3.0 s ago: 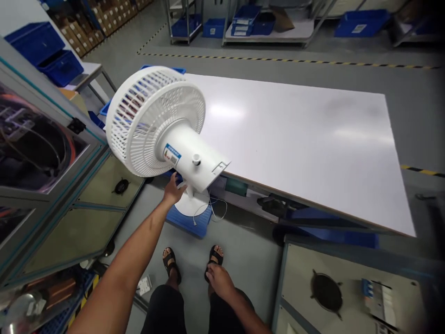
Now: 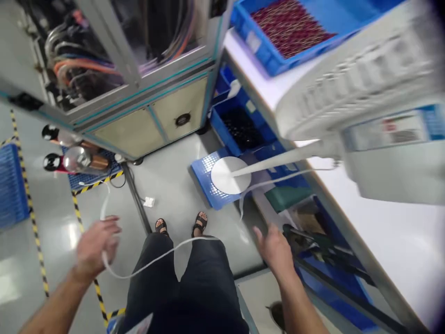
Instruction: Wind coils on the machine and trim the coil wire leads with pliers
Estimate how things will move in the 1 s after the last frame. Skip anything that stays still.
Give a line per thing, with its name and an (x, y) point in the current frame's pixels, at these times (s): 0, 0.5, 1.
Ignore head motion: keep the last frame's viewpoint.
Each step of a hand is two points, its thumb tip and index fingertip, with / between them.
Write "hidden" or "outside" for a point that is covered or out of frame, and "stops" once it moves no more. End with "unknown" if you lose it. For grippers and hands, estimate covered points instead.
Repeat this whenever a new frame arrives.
white power cord: (165, 253) (161, 256) (178, 238)
left hand: (123, 237)/(126, 233) (142, 314)/(136, 300) (133, 237)/(135, 230)
right hand: (245, 220)/(249, 224) (128, 221)/(128, 225) (166, 188)/(168, 189)

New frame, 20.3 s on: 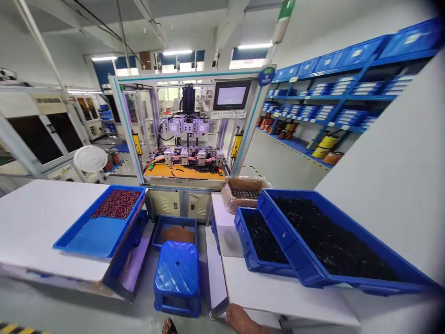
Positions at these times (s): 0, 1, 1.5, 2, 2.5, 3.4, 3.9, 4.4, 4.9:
black-handled cutting pliers: (175, 171) (175, 171) (175, 171) (175, 171) (175, 171) (171, 160) (167, 154) (169, 138) (168, 141)
right hand: (222, 314)/(224, 312) (214, 291)/(218, 291) (193, 219)/(195, 217) (173, 177)/(177, 172) (174, 178)/(176, 173) (174, 162)/(172, 157) (173, 147)/(168, 154) (168, 136)/(169, 139) (165, 141)/(166, 140)

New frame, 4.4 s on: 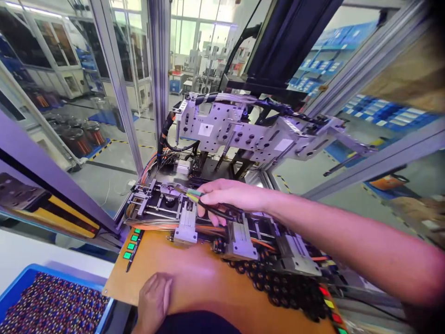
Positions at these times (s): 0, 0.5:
black-handled cutting pliers: (198, 199) (186, 184)
left hand: (169, 283)/(172, 283) (170, 276)/(171, 270)
right hand: (198, 201)/(200, 209) (175, 184)/(180, 184)

